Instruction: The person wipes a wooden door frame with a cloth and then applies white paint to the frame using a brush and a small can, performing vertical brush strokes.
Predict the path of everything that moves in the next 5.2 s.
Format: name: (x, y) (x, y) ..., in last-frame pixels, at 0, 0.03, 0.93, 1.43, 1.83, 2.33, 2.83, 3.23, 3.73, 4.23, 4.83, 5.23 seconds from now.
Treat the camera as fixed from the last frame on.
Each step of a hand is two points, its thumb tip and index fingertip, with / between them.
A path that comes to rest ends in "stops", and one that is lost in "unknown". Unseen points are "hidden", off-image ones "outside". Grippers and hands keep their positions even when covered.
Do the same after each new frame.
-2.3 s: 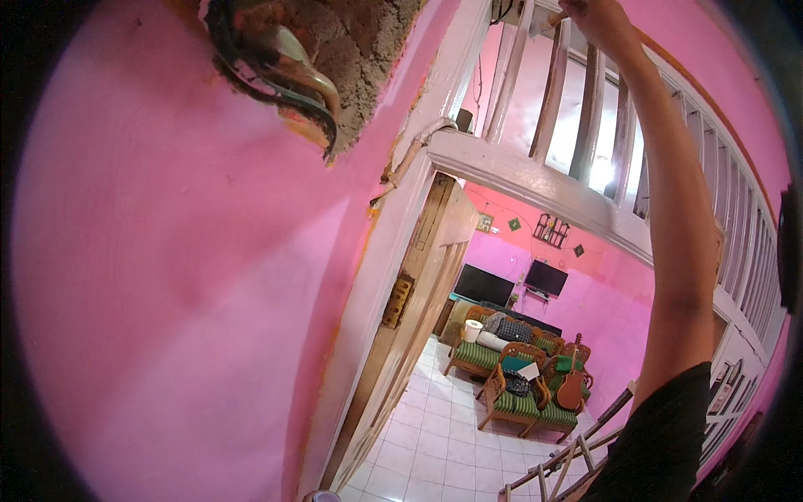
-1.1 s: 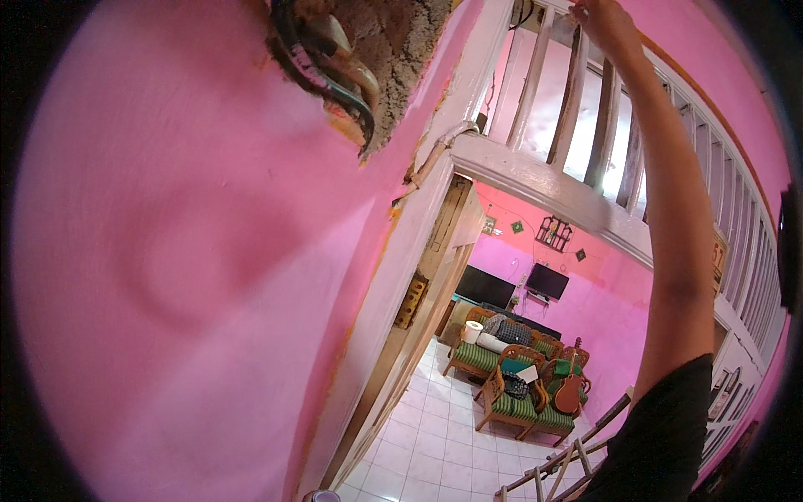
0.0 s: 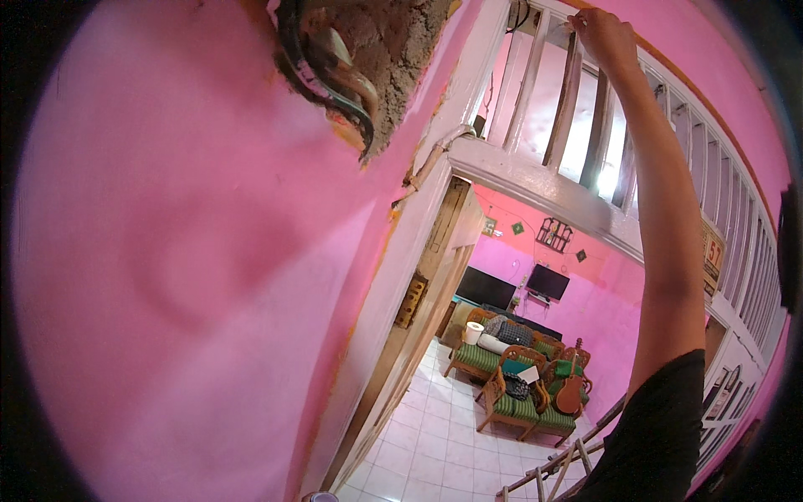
wooden-handled paintbrush: (567, 25) (568, 26) (566, 23) (573, 16) (576, 156) (508, 387) (448, 473) (445, 491) (471, 487) (470, 470) (407, 476) (389, 501)
small can of white paint: (324, 498) (323, 498) (328, 496) (329, 499) outside hidden hidden hidden outside outside outside outside
left hand: outside/(326, 492) outside/(325, 492) outside/(328, 492) outside/(328, 495) outside/(339, 501) outside outside outside outside outside outside outside
right hand: (575, 21)/(581, 26) (575, 24)/(581, 30) (576, 17)/(583, 25) (587, 7)/(593, 12) (665, 24)/(664, 35) (527, 410)/(532, 394) (470, 480)/(461, 472) (466, 495)/(457, 493) (492, 489)/(482, 489) (491, 468)/(483, 468) (426, 482)/(418, 480) outside

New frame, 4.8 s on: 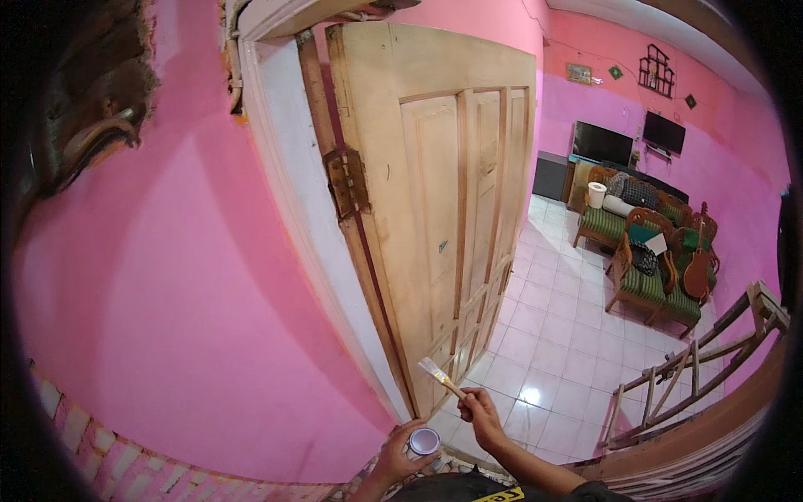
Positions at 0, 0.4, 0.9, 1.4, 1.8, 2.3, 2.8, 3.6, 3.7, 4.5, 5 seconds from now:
wooden-handled paintbrush: (449, 385) (434, 413) (457, 437) (467, 466) (471, 489) (475, 480) (445, 478) (435, 481) (424, 483) (359, 489) (312, 487)
small can of white paint: (423, 442) (430, 455) (456, 473) (459, 493) outside outside (449, 500) outside outside outside (347, 495)
brown cloth: hidden hidden (533, 496) (533, 496) (533, 496) (533, 496) (517, 494) outside outside (430, 245) (392, 92)
left hand: (439, 453)/(423, 426) (447, 469)/(436, 438) (470, 485)/(468, 453) outside/(471, 482) outside outside/(482, 492) outside/(453, 489) outside/(448, 491) outside/(439, 495) outside/(353, 486) (363, 500)/(336, 487)
right hand: (468, 395)/(462, 392) (454, 427)/(450, 422) (474, 456)/(474, 451) (484, 484)/(478, 480) outside outside outside outside outside (457, 234)/(468, 209) (338, 117)/(366, 72)

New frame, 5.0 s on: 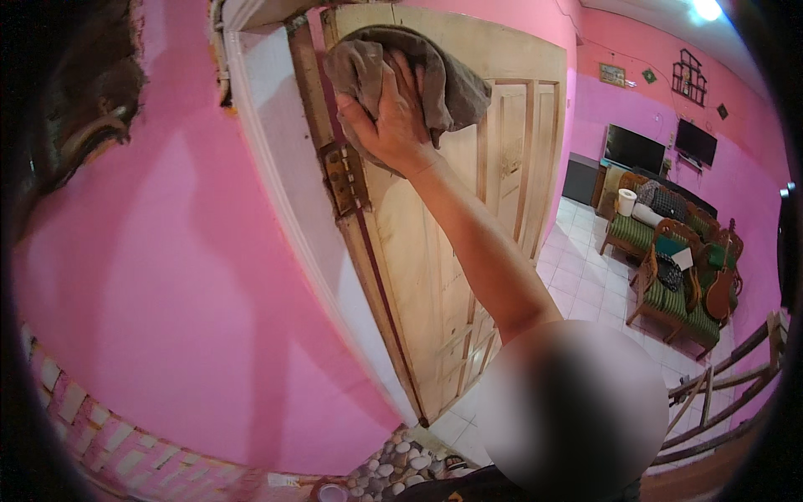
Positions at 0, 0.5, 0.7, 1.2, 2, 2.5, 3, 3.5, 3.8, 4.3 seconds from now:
wooden-handled paintbrush: (299, 482) (291, 474) hidden hidden hidden hidden (285, 483) (278, 466) (291, 469) (324, 480)
small can of white paint: (333, 493) (320, 476) hidden hidden hidden (294, 487) (316, 492) (305, 484) (314, 495) outside
brown cloth: (408, 82) (535, 87) (509, 80) (511, 52) (555, 72) (554, 137) (475, 96) (448, 308) (421, 397) (509, 500)
left hand: (348, 501)/(323, 484) (347, 483)/(320, 470) (341, 481)/(312, 468) (323, 481)/(292, 466) (297, 500)/(270, 496) (312, 481)/(283, 479) (335, 490)/(307, 483) (327, 488)/(294, 468) (333, 501)/(307, 476) outside/(341, 495)
right hand: (338, 106)/(371, 58) (519, 45)/(531, 55) (485, 57)/(502, 49) (488, 15)/(495, 10) (524, 31)/(539, 33) (555, 116)/(559, 116) (414, 57)/(410, 32) (397, 319)/(403, 300) (434, 392)/(437, 380) outside

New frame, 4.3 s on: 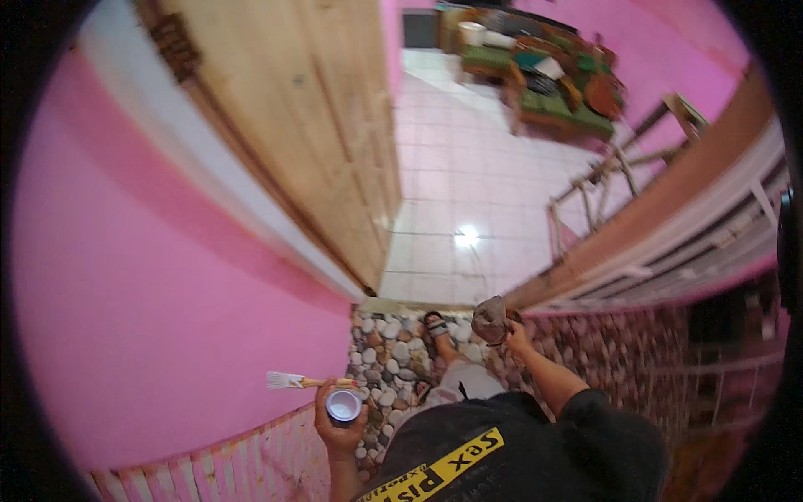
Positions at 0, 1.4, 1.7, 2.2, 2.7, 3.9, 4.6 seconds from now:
wooden-handled paintbrush: (310, 382) (511, 251) (536, 270) (521, 309) (547, 364) (555, 343) (528, 321)
small can of white paint: (343, 405) (502, 292) (520, 299) (502, 325) (512, 341) (514, 327) (512, 319)
brown cloth: (492, 320) (495, 382) stops
left hand: (368, 407)/(334, 386) (502, 315)/(518, 278) (512, 321)/(540, 294) (488, 344)/(523, 328) (502, 357)/(527, 340) (510, 337)/(524, 323) (509, 328)/(520, 314)
right hand: (509, 330)/(506, 321) (536, 290)/(526, 282) (535, 307)/(527, 305) (510, 337)/(507, 334) (535, 380)/(534, 379) (569, 354)/(566, 351) (530, 321)/(534, 322)

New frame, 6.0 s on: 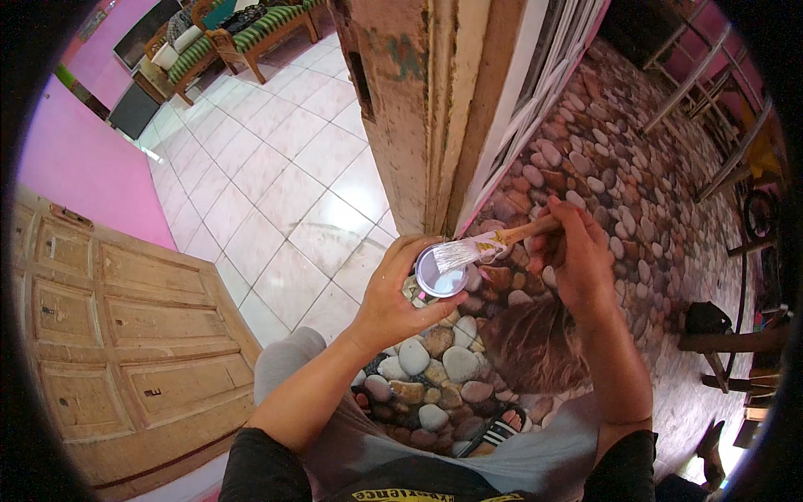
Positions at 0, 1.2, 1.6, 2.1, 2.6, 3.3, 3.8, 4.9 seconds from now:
wooden-handled paintbrush: (504, 238) (552, 192) (619, 83) (614, 74) (539, 98) (500, 148) (588, 36) outside
small can of white paint: (440, 272) (427, 278) (433, 281) (433, 286) (439, 294) (442, 293) (446, 296) (447, 301)
left hand: (460, 295)/(442, 241) (446, 301)/(433, 254) (449, 306)/(438, 258) (449, 312)/(440, 263) (453, 320)/(446, 272) (455, 320)/(450, 270) (459, 323)/(458, 275) (459, 330)/(459, 279)
right hand: (559, 197)/(546, 213) (591, 202)/(600, 189) (695, 126)/(678, 112) (646, 105)/(652, 99) (555, 97)/(574, 103) (550, 183)/(567, 193) (651, 66)/(668, 88) (670, 86)/(661, 61)

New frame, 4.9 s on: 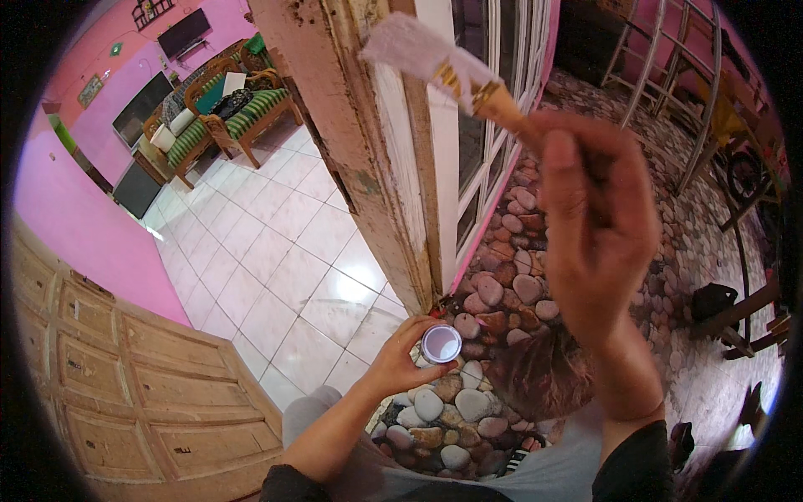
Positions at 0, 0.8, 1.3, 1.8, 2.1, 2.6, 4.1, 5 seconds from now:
wooden-handled paintbrush: (489, 100) (496, 243) (473, 330) (461, 325) (465, 315) (507, 305) (518, 163) outside
small can of white paint: (439, 345) (436, 341) (436, 337) (442, 341) (427, 338) (459, 337) (425, 283) (417, 314)
left hand: (453, 367)/(447, 326) (450, 362)/(441, 321) (449, 357)/(439, 316) (451, 361)/(442, 316) (447, 361)/(427, 312) (484, 356)/(446, 315) (463, 306)/(419, 266) (455, 335)/(409, 292)
right hand: (524, 159)/(521, 140) (532, 260)/(526, 250) (493, 335)/(493, 318) (466, 333)/(467, 319) (480, 317)/(477, 299) (527, 296)/(523, 280) (571, 177)/(569, 164) outside

